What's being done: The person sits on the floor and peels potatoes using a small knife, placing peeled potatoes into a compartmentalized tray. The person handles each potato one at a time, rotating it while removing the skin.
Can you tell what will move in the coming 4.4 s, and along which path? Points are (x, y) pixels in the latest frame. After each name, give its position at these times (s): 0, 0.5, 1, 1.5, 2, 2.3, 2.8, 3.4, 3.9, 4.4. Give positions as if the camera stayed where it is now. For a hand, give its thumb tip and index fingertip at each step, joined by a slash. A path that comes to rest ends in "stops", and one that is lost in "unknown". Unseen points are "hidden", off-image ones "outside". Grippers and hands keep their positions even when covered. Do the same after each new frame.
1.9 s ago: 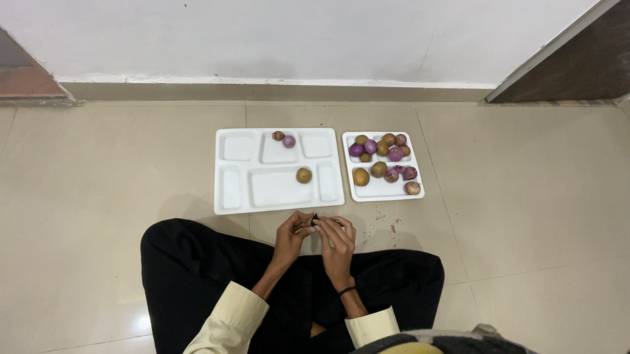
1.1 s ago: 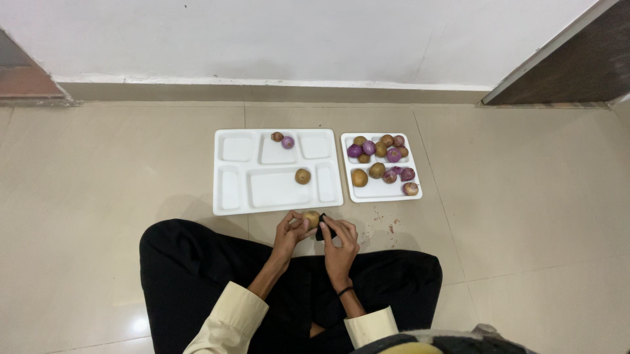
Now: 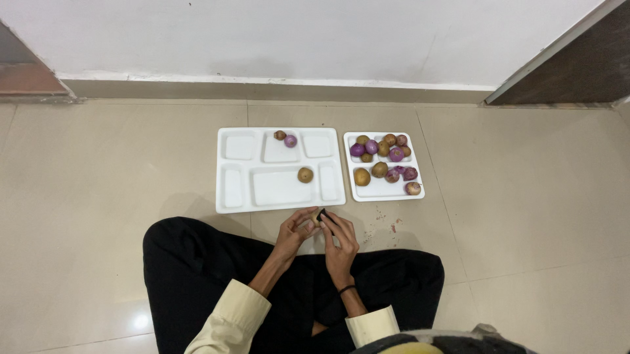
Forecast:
small black scraper: (324, 217) (324, 222) (328, 223) (323, 232) (332, 224) (332, 224) (319, 222) (325, 221) (327, 221) (318, 223)
left hand: (315, 222)/(317, 210) (311, 223)/(313, 211) (311, 222)/(315, 209) (310, 222)/(312, 209) (316, 226)/(319, 210) (316, 230)/(309, 198) (312, 230)/(310, 207) stops
right hand: (323, 225)/(323, 214) (315, 228)/(316, 218) (324, 223)/(326, 213) (319, 230)/(320, 222) (330, 221)/(331, 212) (327, 222)/(328, 214) (314, 229)/(312, 221) (321, 226)/(323, 218) (330, 220)/(333, 212) (315, 229)/(317, 221)

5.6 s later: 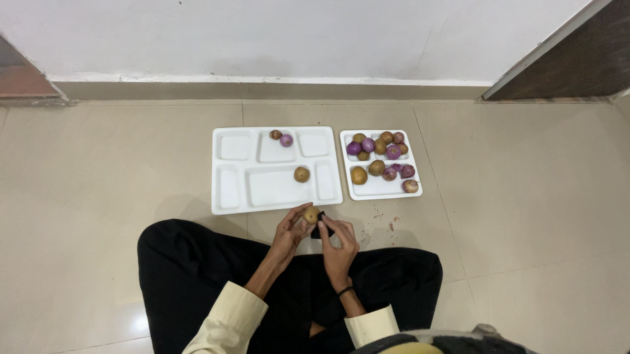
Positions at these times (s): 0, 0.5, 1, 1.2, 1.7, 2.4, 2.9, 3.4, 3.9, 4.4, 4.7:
small brown potato: (311, 214) (315, 218) (316, 225) (319, 224) (313, 216) (315, 215) (320, 224) (312, 218) (312, 216) (318, 216) (318, 225)
small black scraper: (321, 226) (324, 222) (321, 215) (324, 214) (323, 223) (309, 221) (326, 214) (319, 218) (324, 224) (310, 223) (327, 220)
right hand: (320, 225)/(323, 216) (323, 223)/(325, 213) (323, 222)/(322, 214) (326, 218)/(325, 211) (320, 225)/(324, 215) (309, 232)/(307, 223) (329, 218)/(329, 209) (317, 226)/(319, 216) (323, 222)/(327, 215) (307, 232)/(308, 223) (322, 219)/(326, 211)

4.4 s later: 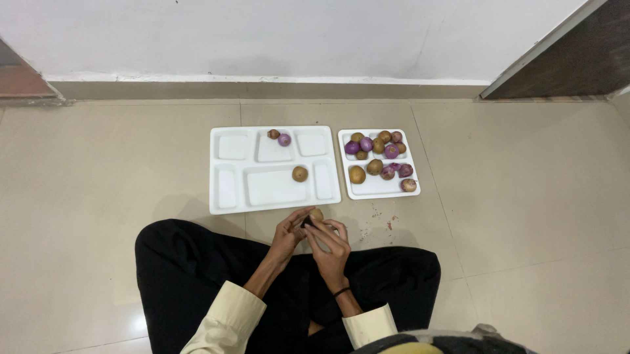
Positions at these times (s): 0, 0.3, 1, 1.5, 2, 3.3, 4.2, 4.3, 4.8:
small black scraper: (308, 222) (325, 219) (310, 221) (318, 228) (312, 232) (301, 217) (314, 217) stops
left hand: (308, 229)/(313, 207) (315, 228)/(318, 212) (310, 227)/(313, 209) (307, 222)/(308, 205) (305, 221)/(303, 202) (305, 216)/(298, 214) (311, 231)/(312, 209) (308, 229)/(310, 208) (310, 233)/(314, 214)
right hand: (306, 232)/(307, 223) (320, 219)/(324, 210) (309, 230)/(310, 221) (316, 226)/(320, 217) (313, 226)/(316, 219) (328, 218)/(316, 215) (317, 222)/(319, 210) (312, 227)/(314, 214) (316, 225)/(321, 211)

